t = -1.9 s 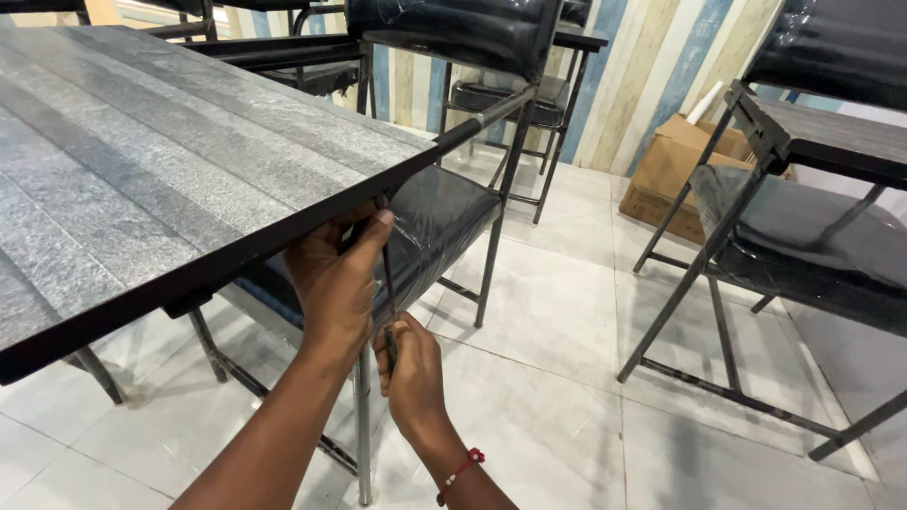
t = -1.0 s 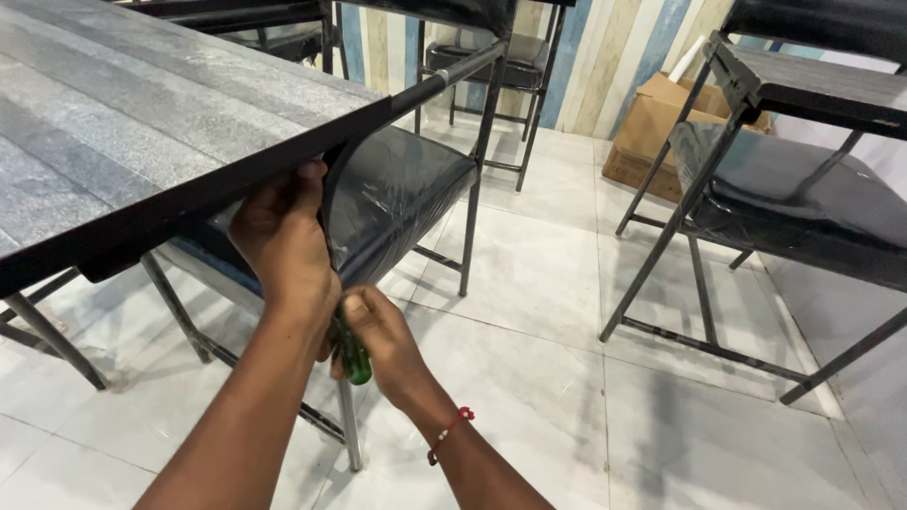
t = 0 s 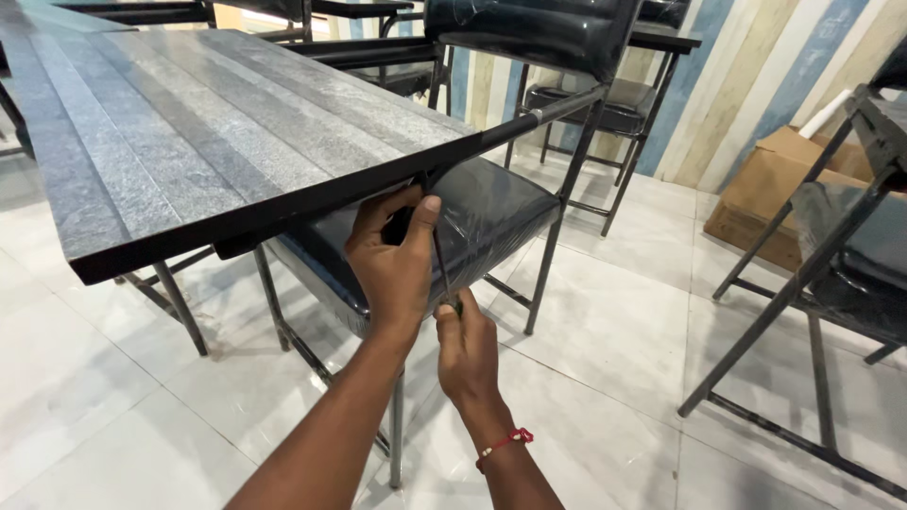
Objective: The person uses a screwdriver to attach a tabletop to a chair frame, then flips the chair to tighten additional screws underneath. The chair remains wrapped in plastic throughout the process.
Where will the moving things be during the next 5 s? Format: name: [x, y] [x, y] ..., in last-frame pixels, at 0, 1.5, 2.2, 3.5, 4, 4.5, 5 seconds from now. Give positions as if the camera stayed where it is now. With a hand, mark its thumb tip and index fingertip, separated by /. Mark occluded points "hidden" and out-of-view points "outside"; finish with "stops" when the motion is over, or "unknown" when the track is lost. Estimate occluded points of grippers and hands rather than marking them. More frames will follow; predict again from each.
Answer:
green-handled screwdriver: [444, 272] [418, 283] [414, 309] [409, 300] [425, 315] [439, 300] [437, 295]
left hand: [436, 201]/[424, 196] [420, 223]/[401, 202] [409, 227]/[402, 220] [411, 204]/[404, 186] [411, 199]/[410, 184] [413, 177]/[415, 179] [409, 174]/[419, 175]
right hand: [444, 305]/[441, 319] [429, 301]/[430, 317] [434, 319]/[415, 356] [426, 315]/[410, 340] [455, 330]/[410, 340] [439, 339]/[447, 322] [435, 340]/[447, 322]

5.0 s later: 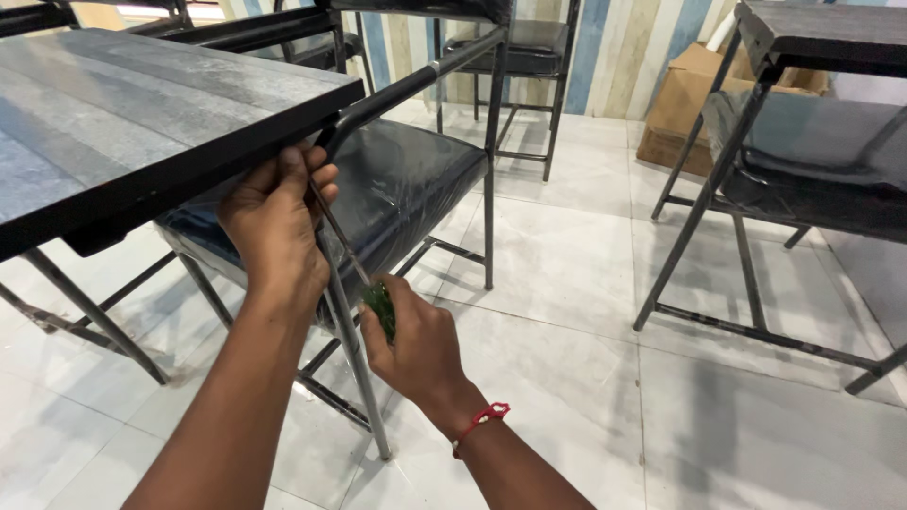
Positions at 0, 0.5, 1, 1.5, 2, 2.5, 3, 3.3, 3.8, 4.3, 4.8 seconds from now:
right hand: [363, 307]/[373, 288] [359, 307]/[361, 324] [379, 304]/[365, 315] [377, 304]/[348, 338] [390, 299]/[368, 313] [370, 311]/[341, 329] [370, 308]/[359, 319] [355, 316]/[362, 306] [343, 323]/[355, 313] [356, 314]/[361, 312] [369, 309]/[363, 306]

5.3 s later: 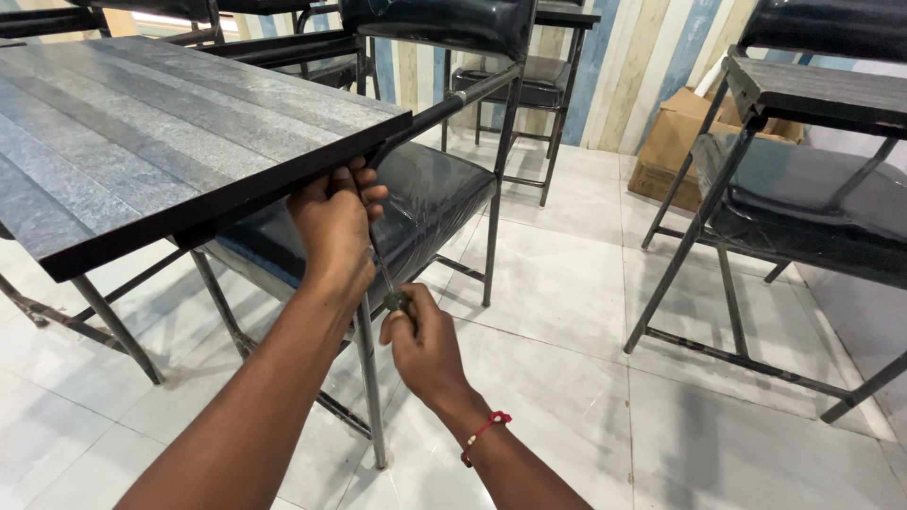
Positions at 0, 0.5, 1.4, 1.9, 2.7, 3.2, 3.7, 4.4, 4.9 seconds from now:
green-handled screwdriver: [384, 272] [387, 279] [385, 273] [386, 267] [299, 331] [304, 323] [301, 319] [333, 315] [321, 320]
left hand: [344, 166]/[363, 165] [343, 165]/[362, 165] [340, 164]/[359, 164] [338, 163]/[359, 164] [254, 237]/[263, 228] [263, 229]/[269, 216] [243, 223]/[260, 214] [242, 223]/[251, 210] [243, 223]/[254, 210]
right hand: [398, 312]/[389, 301] [403, 318]/[384, 308] [389, 312]/[402, 295] [397, 305]/[391, 301] [303, 387]/[291, 380] [295, 380]/[287, 365] [305, 373]/[299, 368] [349, 367]/[364, 345] [339, 373]/[347, 350]

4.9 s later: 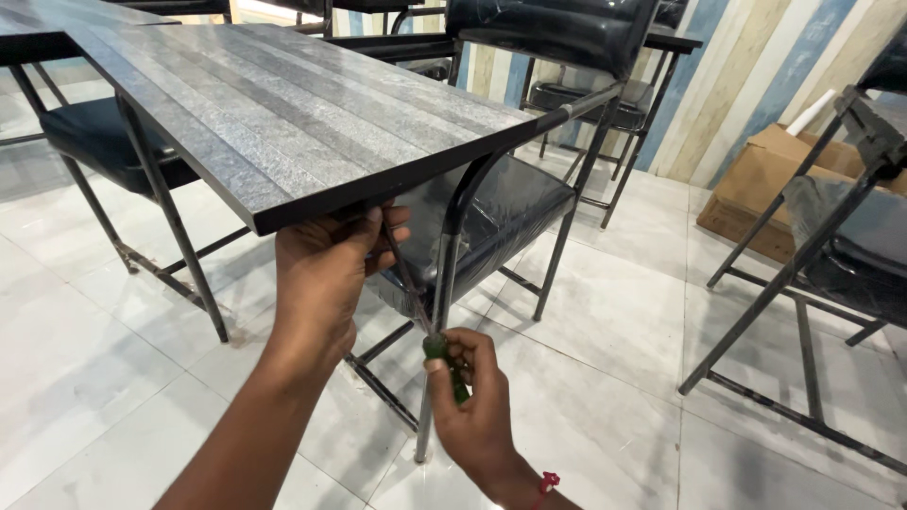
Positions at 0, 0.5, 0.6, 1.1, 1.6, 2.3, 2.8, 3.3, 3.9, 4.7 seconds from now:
left hand: [379, 208]/[388, 198] [384, 210]/[389, 199] [383, 211]/[390, 199] [379, 209]/[391, 199] [378, 208]/[390, 197] [378, 205]/[393, 196] [376, 205]/[395, 198] [375, 211]/[394, 200] [397, 232]/[378, 256] [392, 227]/[385, 241]
right hand: [433, 363]/[441, 341] [435, 359]/[411, 365] [418, 368]/[417, 364] [419, 374]/[421, 369] [430, 370]/[421, 358] [432, 367]/[445, 343] [429, 372]/[436, 345] [445, 370]/[417, 359] [436, 365]/[443, 338] [438, 366]/[427, 350]

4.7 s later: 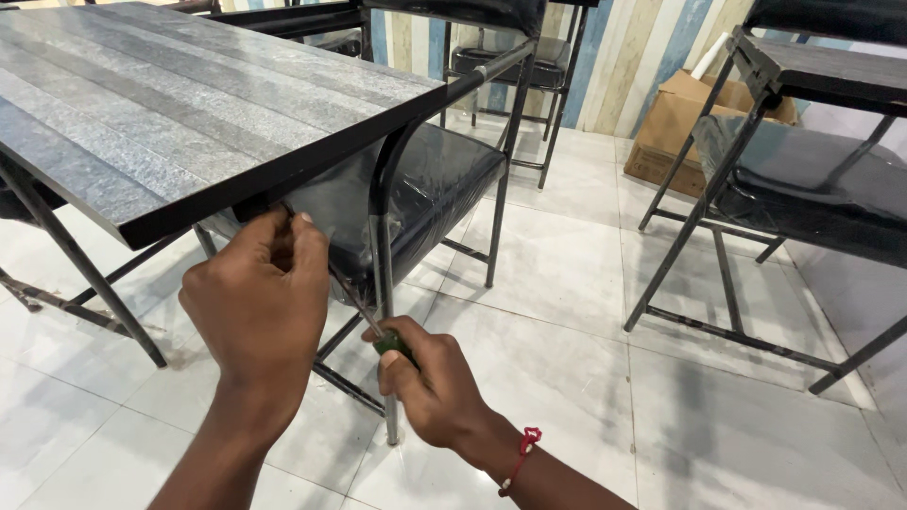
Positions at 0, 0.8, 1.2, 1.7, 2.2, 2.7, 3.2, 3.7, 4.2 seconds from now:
left hand: [305, 217]/[302, 233] [300, 205]/[320, 212] [299, 206]/[309, 200] [290, 203]/[307, 201] [286, 203]/[304, 201] [279, 204]/[292, 196] [273, 205]/[286, 197] [285, 201]/[296, 195] [274, 205]/[295, 197]
right hand: [384, 352]/[371, 338] [400, 346]/[393, 325] [392, 340]/[387, 326] [371, 350]/[393, 325] [385, 342]/[392, 318] [374, 355]/[377, 318] [376, 336]/[403, 312] [381, 342]/[380, 322] [384, 354]/[370, 334]

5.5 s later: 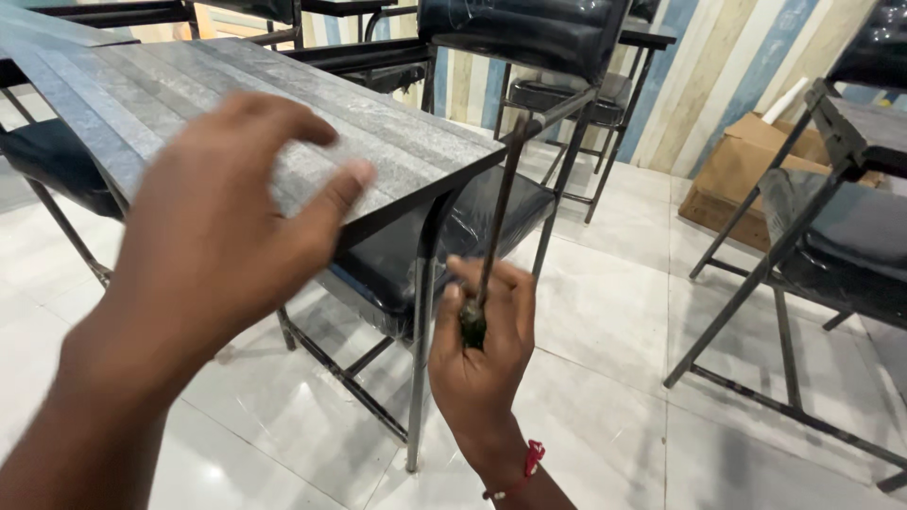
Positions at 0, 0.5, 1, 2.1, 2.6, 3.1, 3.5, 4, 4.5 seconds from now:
green-handled screwdriver: [490, 255] [347, 140] [364, 121] outside outside [488, 259] [559, 263] [640, 119] outside
gray striped tabletop: [269, 120] [269, 120] [248, 102] outside outside outside outside outside outside
plastic-wrapped black chair: [461, 220] [461, 220] [461, 220] [461, 220] [461, 220] [439, 186] [480, 159] outside outside
left hand: [351, 182]/[313, 148] [349, 278]/[332, 177] [323, 259]/[346, 159] outside outside outside outside outside outside
right hand: [452, 282]/[455, 258] [356, 188]/[365, 174] [363, 178]/[368, 158] outside outside [459, 221]/[457, 219] [523, 231]/[522, 229] [636, 124]/[635, 119] unknown

